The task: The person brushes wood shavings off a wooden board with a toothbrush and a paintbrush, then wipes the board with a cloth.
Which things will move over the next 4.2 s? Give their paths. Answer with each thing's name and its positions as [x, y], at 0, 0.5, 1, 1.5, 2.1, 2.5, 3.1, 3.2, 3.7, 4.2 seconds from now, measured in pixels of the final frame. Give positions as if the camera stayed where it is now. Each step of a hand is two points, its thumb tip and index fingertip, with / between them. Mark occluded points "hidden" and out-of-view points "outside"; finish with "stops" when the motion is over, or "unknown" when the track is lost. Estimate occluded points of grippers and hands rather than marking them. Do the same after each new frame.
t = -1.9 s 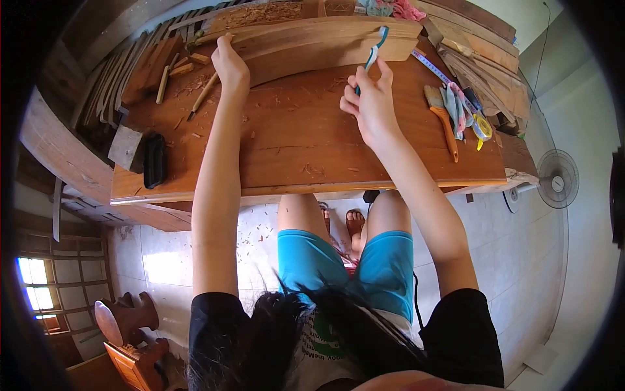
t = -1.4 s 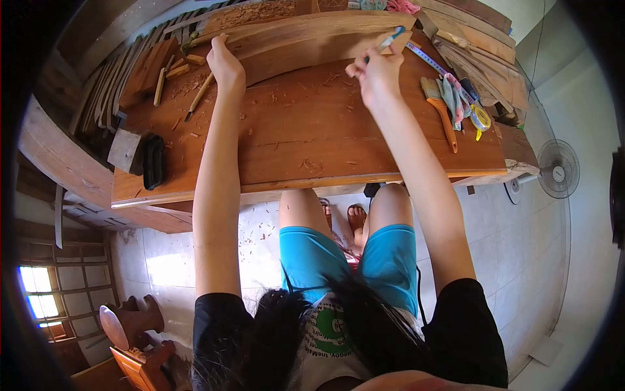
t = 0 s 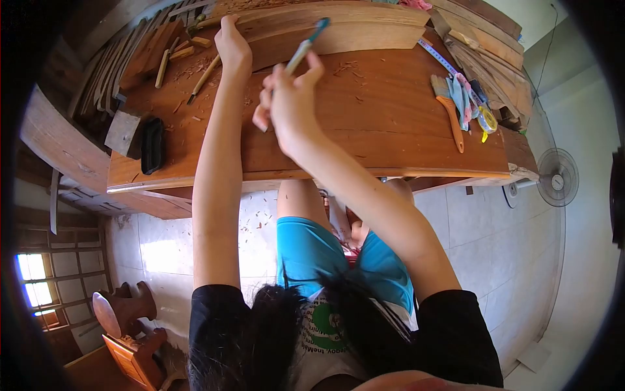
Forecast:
teal and white toothbrush: [299, 55] [346, 41] [401, 44] [397, 45] [371, 48] [306, 59] [310, 54] [290, 77] [341, 43] [347, 62]
long light wooden board: [327, 29] [323, 29] [325, 29] [326, 29] [320, 31] [318, 33] stops
left hand: [229, 17]/[245, 24] [228, 19]/[244, 22] [227, 18]/[243, 24] [245, 8]/[237, 9] [233, 11]/[233, 26] [227, 12]/[236, 24] [218, 22]/[226, 34] [220, 22]/[229, 34] [220, 23]/[225, 35] [218, 21]/[228, 30]
right hand: [276, 66]/[301, 52] [330, 46]/[346, 41] [384, 45]/[395, 45] [378, 46]/[391, 44] [357, 62]/[373, 48] [323, 81]/[316, 56] [339, 76]/[319, 51] [329, 90]/[299, 75] [365, 56]/[349, 41] [368, 68]/[354, 56]

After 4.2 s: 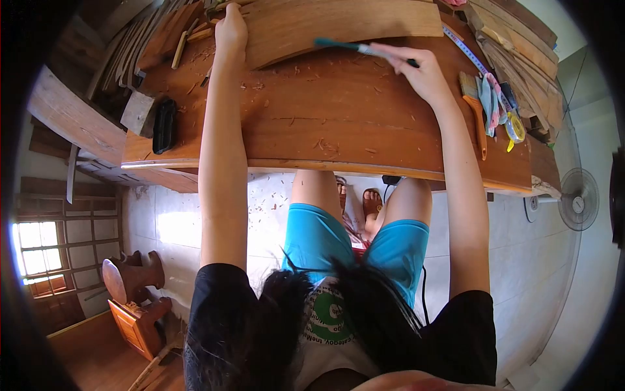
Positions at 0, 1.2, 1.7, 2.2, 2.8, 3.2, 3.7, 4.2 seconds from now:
teal and white toothbrush: [367, 50] [434, 33] [408, 52] [451, 41] [430, 39] [424, 45] [463, 54] [431, 54]
right hand: [390, 58]/[374, 44] [442, 54]/[435, 36] [431, 65]/[415, 48] [458, 57]/[457, 43] [437, 47]/[442, 44] [433, 51]/[437, 49] [465, 61]/[470, 60] [437, 57]/[433, 50]

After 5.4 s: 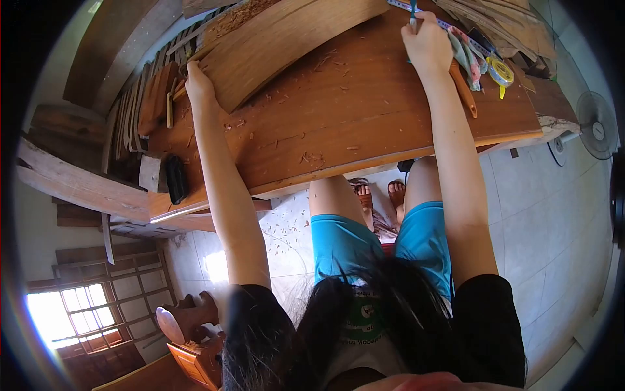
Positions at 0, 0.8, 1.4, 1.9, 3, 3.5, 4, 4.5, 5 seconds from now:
teal and white toothbrush: [413, 22] [400, 46] stops
orange-handled paintbrush: [458, 78] [458, 78] [458, 78] [433, 69] [245, 61] [238, 59] [257, 33] [221, 59] [216, 67]
long light wooden board: [288, 35] [296, 35] [301, 36] [300, 37] [300, 40] [307, 31] [287, 45] [305, 32] [302, 32]
left hand: [193, 60]/[206, 61] [197, 56]/[213, 63] [197, 54]/[214, 66] [198, 56]/[214, 71] [202, 54]/[217, 54] stops
right hand: [405, 25]/[416, 18] [419, 33]/[425, 23] [451, 93]/[463, 77] [454, 88]/[465, 84] [286, 13]/[276, 33] [244, 75]/[259, 67] [269, 26]/[268, 21] [251, 62]/[244, 53] [245, 64]/[238, 53]

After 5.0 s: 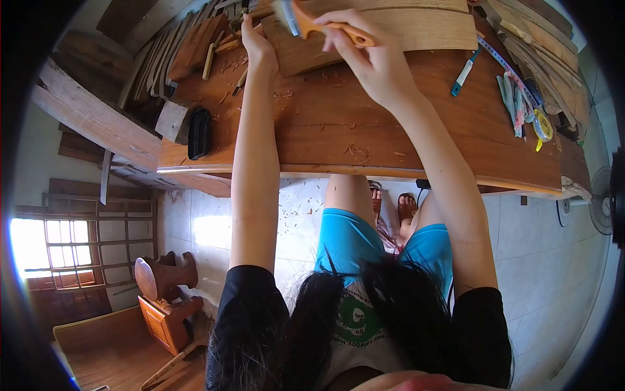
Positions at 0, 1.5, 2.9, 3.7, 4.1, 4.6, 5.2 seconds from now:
orange-handled paintbrush: [312, 24] [442, 16] [477, 15] [482, 19] [449, 21] [460, 24] [488, 25]
long light wooden board: [376, 25] [363, 30] stops
left hand: [243, 15]/[279, 13] [258, 13]/[272, 11] stops
right hand: [331, 35]/[326, 21] outside/[447, 12] [471, 3]/[470, 0] [478, 8]/[476, 14] [483, 12]/[470, 17] [480, 5]/[472, 17] [487, 11]/[486, 25]

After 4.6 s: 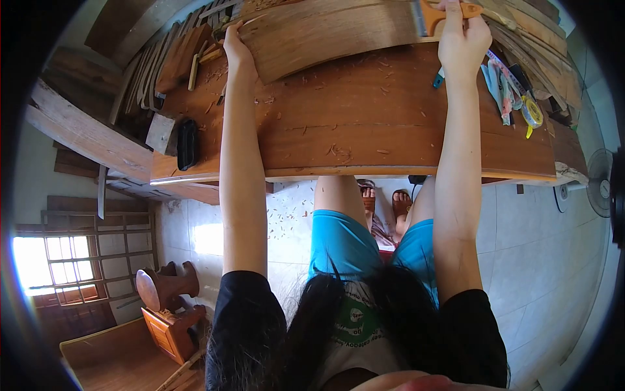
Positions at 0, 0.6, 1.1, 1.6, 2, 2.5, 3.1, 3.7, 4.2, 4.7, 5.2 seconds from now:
orange-handled paintbrush: [436, 15] [465, 13] [380, 27] [455, 7] [383, 6] [442, 4] [322, 26] [269, 47] [372, 14] [264, 78] [374, 27]
long light wooden board: [344, 27] [343, 26] [334, 28] [341, 28] [339, 30] [342, 30] [339, 42] [354, 23] [340, 35] [345, 30] [332, 32]
right hand: outside/[447, 6] outside/[463, 13] outside/[396, 13] outside outside/[403, 1] outside [343, 10]/[333, 19] [284, 60]/[286, 51] outside/[377, 11] [272, 104]/[273, 95] [387, 4]/[381, 17]

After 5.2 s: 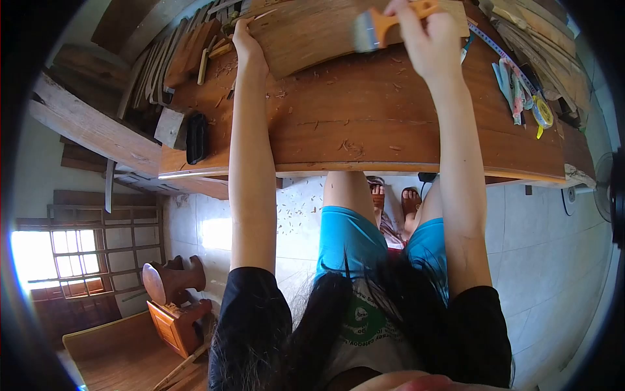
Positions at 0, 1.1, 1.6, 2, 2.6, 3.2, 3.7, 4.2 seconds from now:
orange-handled paintbrush: [387, 22] [464, 23] [439, 8] [430, 4] [396, 2] [454, 13] outside hidden
left hand: [249, 18]/[264, 14] [248, 18]/[263, 16] [249, 19]/[263, 17] [250, 18]/[263, 17] [249, 20]/[279, 6] stops
right hand: outside/[394, 13] [480, 6]/[474, 13] outside/[445, 5] outside/[448, 1] [396, 1]/[392, 8] [478, 3]/[462, 5] outside unknown

